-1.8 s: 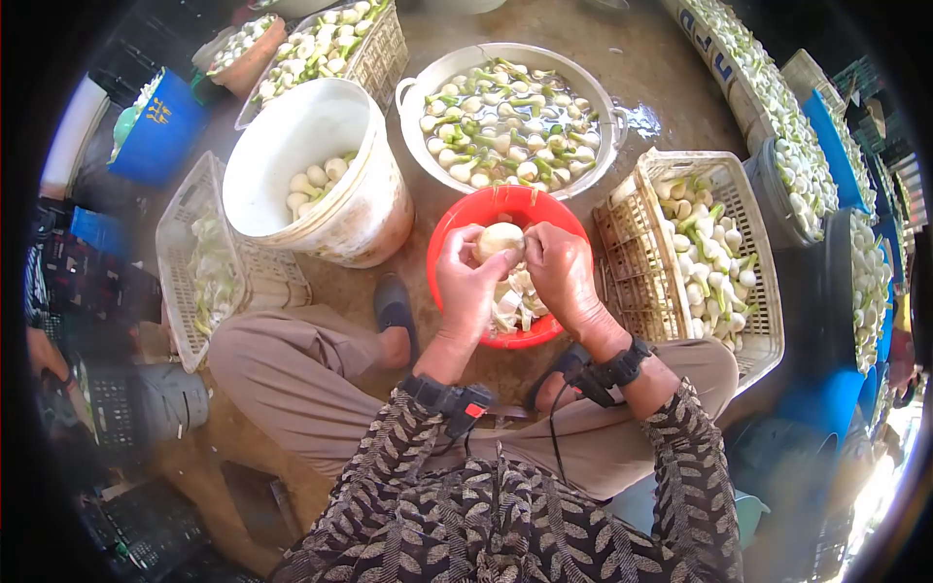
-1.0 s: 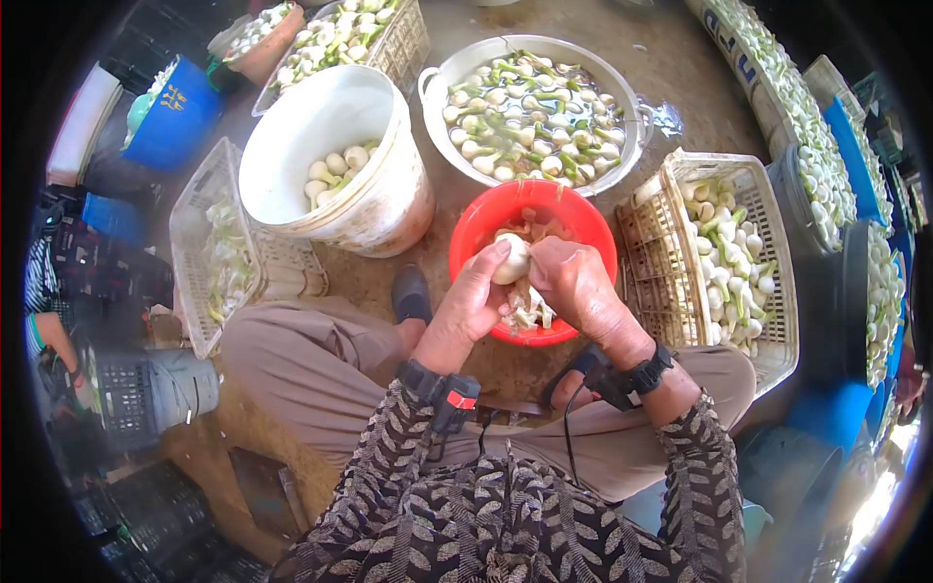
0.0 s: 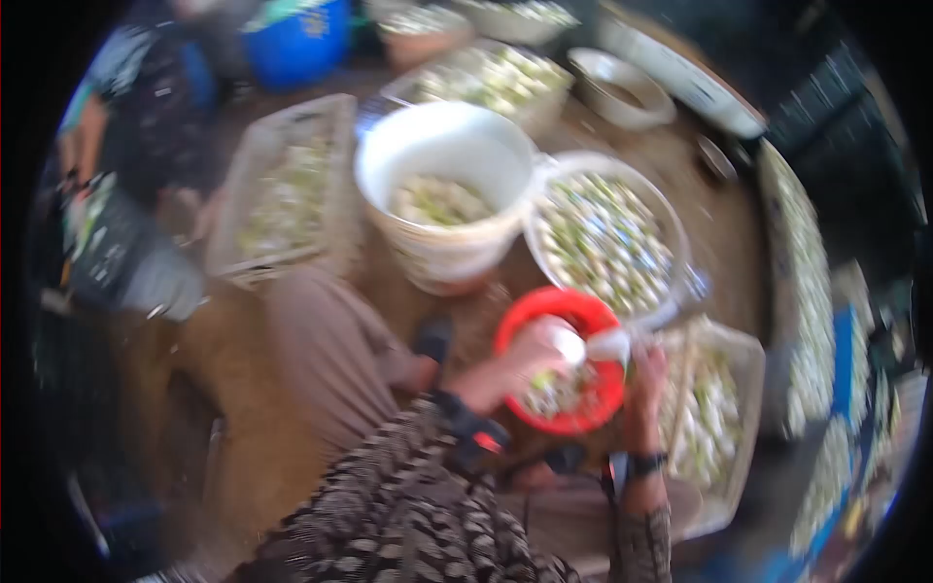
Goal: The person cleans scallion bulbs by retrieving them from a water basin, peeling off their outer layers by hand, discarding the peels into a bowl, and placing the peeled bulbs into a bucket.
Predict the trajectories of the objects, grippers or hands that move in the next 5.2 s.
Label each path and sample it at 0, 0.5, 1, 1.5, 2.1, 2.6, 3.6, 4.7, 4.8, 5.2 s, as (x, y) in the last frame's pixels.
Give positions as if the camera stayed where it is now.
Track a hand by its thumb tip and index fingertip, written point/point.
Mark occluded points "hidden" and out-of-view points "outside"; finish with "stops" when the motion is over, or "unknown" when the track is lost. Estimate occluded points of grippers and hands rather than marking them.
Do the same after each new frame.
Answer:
white scallion bulb: (566, 347) (566, 355) (569, 385) (489, 163) hidden hidden hidden hidden hidden hidden
white scallion bulb: hidden hidden hidden hidden hidden (606, 292) (569, 363) (584, 353) (579, 362) (531, 239)
left hand: (566, 360)/(573, 336) (570, 373)/(564, 321) (564, 400)/(582, 337) (500, 190)/(534, 191) (597, 309)/(600, 298) (605, 299)/(606, 280) (567, 345)/(581, 341) (591, 366)/(592, 344) (585, 368)/(594, 343) (503, 228)/(544, 215)
right hand: (635, 339)/(630, 342) (590, 368)/(591, 367) (609, 361)/(614, 362) (627, 338)/(620, 349) (630, 287)/(632, 287) (631, 277)/(622, 284) (617, 361)/(613, 345) (613, 355)/(607, 355) (616, 355)/(607, 352) (599, 365)/(603, 353)

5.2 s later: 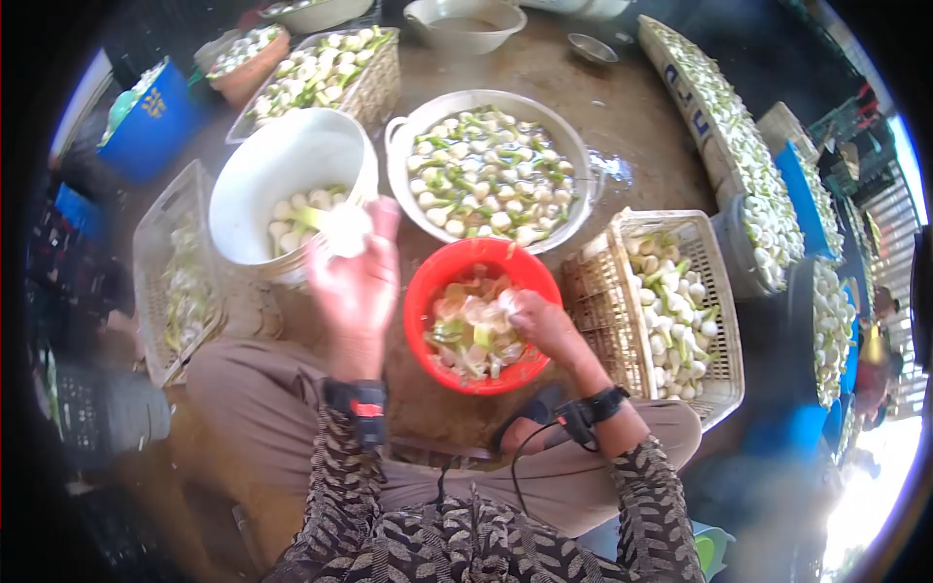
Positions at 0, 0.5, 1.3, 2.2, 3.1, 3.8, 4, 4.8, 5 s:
white scallion bulb: hidden hidden (480, 262) (458, 326) (466, 328) (476, 332) (486, 332) (474, 308) (476, 313)
left hand: (308, 235)/(349, 197) (488, 275)/(492, 269) (484, 263)/(482, 240) (449, 318)/(463, 305) (464, 322)/(476, 301) (475, 320)/(481, 297) (496, 337)/(492, 312) (463, 312)/(467, 278) (481, 325)/(477, 285)
right hand: (514, 309)/(515, 294) (538, 186)/(534, 184) (507, 258)/(500, 266) (491, 325)/(488, 302) (491, 334)/(496, 330) (500, 319)/(497, 320) (508, 304)/(504, 312) (504, 314)/(503, 305) (506, 315)/(506, 315)

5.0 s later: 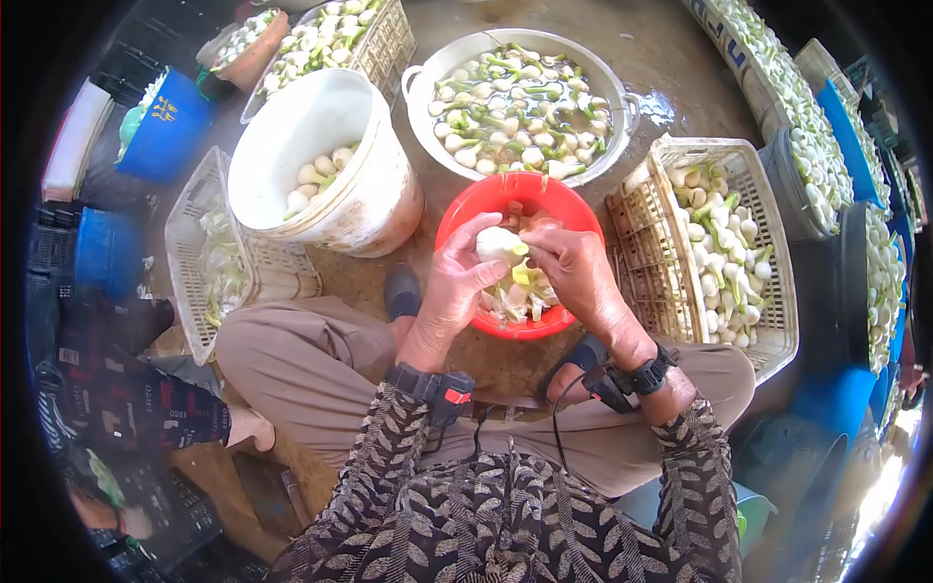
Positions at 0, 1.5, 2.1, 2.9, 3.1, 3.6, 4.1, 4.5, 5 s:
white scallion bulb: (499, 246) (450, 200) hidden hidden hidden hidden hidden hidden hidden
white scallion bulb: hidden hidden hidden (508, 219) (509, 248) (517, 257) (495, 236) (498, 243) (509, 250)
left hand: (505, 259)/(499, 217) (417, 189)/(462, 187) (506, 178)/(511, 174) (511, 198)/(520, 208) (510, 233)/(516, 234) (513, 247)/(526, 225) (475, 231)/(496, 213) (472, 233)/(494, 215) (514, 261)/(509, 214)
right hand: (531, 247)/(533, 247) (545, 233)/(544, 235) (581, 134)/(583, 134) (536, 228)/(542, 233) (540, 242)/(546, 247) (538, 248)/(525, 251) (565, 242)/(570, 229) (549, 234)/(550, 235) (537, 239)/(531, 250)

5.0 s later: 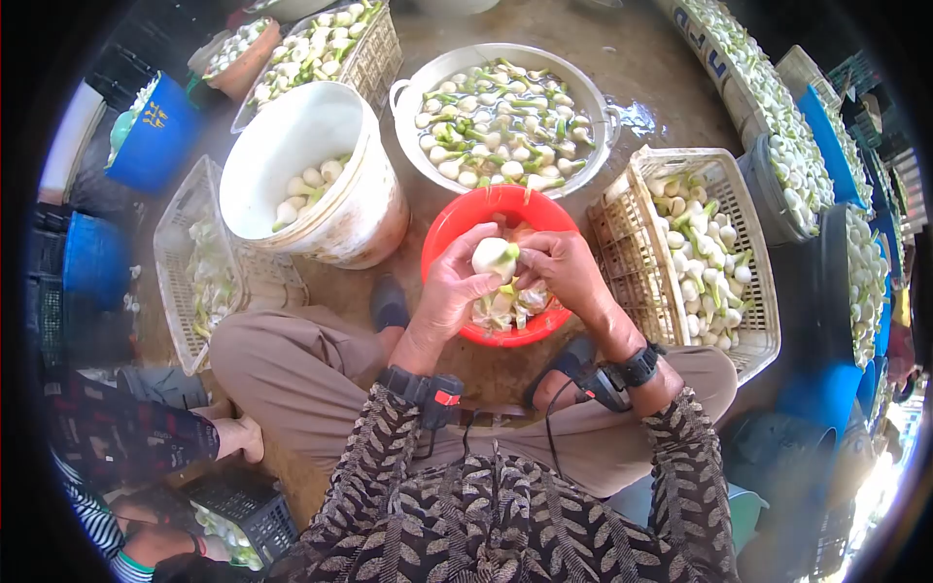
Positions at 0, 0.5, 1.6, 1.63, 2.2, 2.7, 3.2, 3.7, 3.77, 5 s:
white scallion bulb: (494, 259) (497, 256) (472, 248) (476, 250) (442, 234) hidden hidden hidden hidden hidden
white scallion bulb: hidden hidden hidden hidden hidden hidden hidden (508, 219) (509, 231) (509, 256)
left hand: (499, 270)/(494, 225) (501, 266)/(494, 220) (464, 259)/(464, 218) (471, 260)/(469, 220) (409, 231)/(450, 215) (442, 166)/(442, 145) (496, 195)/(498, 191) (501, 190)/(516, 204) (502, 203)/(513, 220) (489, 249)/(506, 231)
right hand: (521, 249)/(516, 260) (531, 245)/(524, 243) (518, 253)/(516, 246) (516, 250)/(514, 246) (512, 260)/(517, 270) (554, 181)/(554, 186) (542, 154)/(550, 158) (519, 223)/(520, 213) (519, 240)/(520, 233) (555, 247)/(558, 241)

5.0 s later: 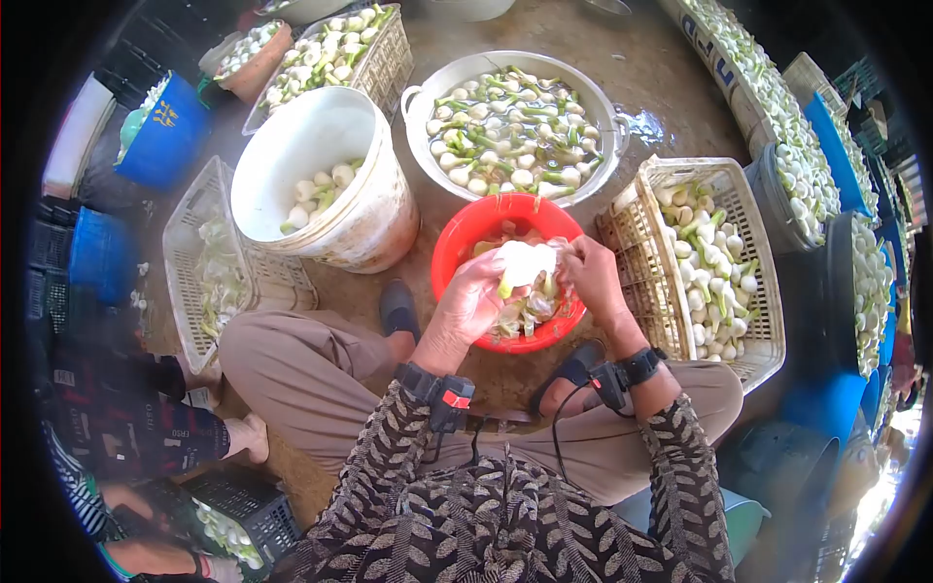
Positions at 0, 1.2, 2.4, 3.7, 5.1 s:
white scallion bulb: (519, 264) (498, 253) (316, 147) hidden hidden
left hand: (500, 257)/(516, 240) (480, 263)/(481, 233) (467, 249)/(475, 238) (469, 230)/(477, 222) (496, 232)/(496, 235)
right hand: (564, 255)/(566, 249) (525, 242)/(521, 243) (322, 135)/(324, 133) (646, 132)/(655, 135) (516, 244)/(520, 249)

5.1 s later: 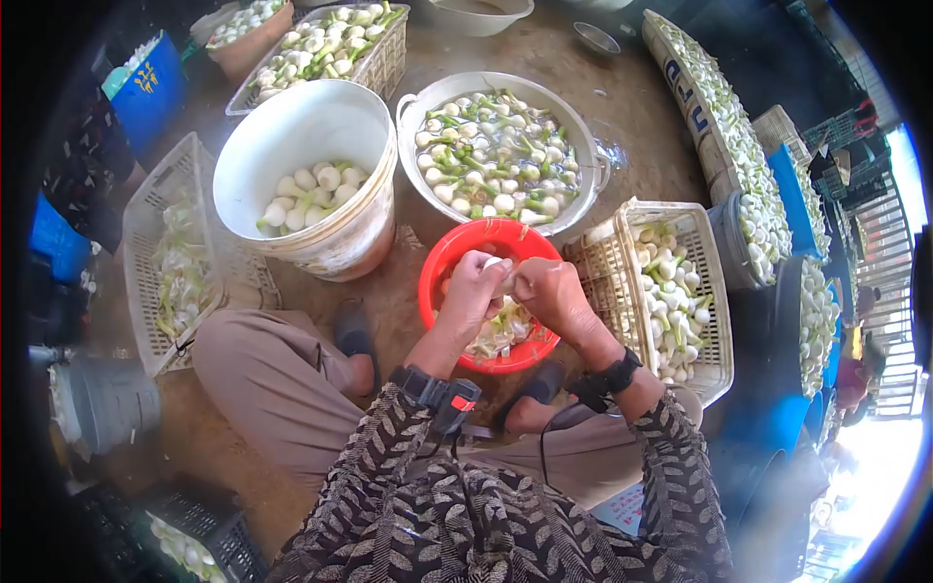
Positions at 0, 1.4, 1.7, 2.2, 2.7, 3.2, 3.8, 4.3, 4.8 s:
white scallion bulb: (499, 275) (507, 279) (525, 302) (499, 266) (303, 169) hidden hidden hidden hidden
white scallion bulb: hidden hidden hidden hidden hidden hidden (519, 238) (527, 283) (498, 308)
left hand: (505, 260)/(501, 262) (491, 271)/(503, 255) (525, 314)/(522, 272) (481, 270)/(494, 254) (417, 173)/(432, 168) (487, 198)/(490, 194) (523, 240)/(515, 219) (533, 289)/(522, 258) (487, 286)/(511, 286)
right hand: (523, 274)/(526, 279) (538, 285)/(533, 276) (541, 288)/(535, 295) (527, 306)/(523, 303) (549, 233)/(548, 235) (527, 207)/(528, 204) (550, 226)/(545, 224) (555, 279)/(561, 286) (530, 301)/(522, 296)

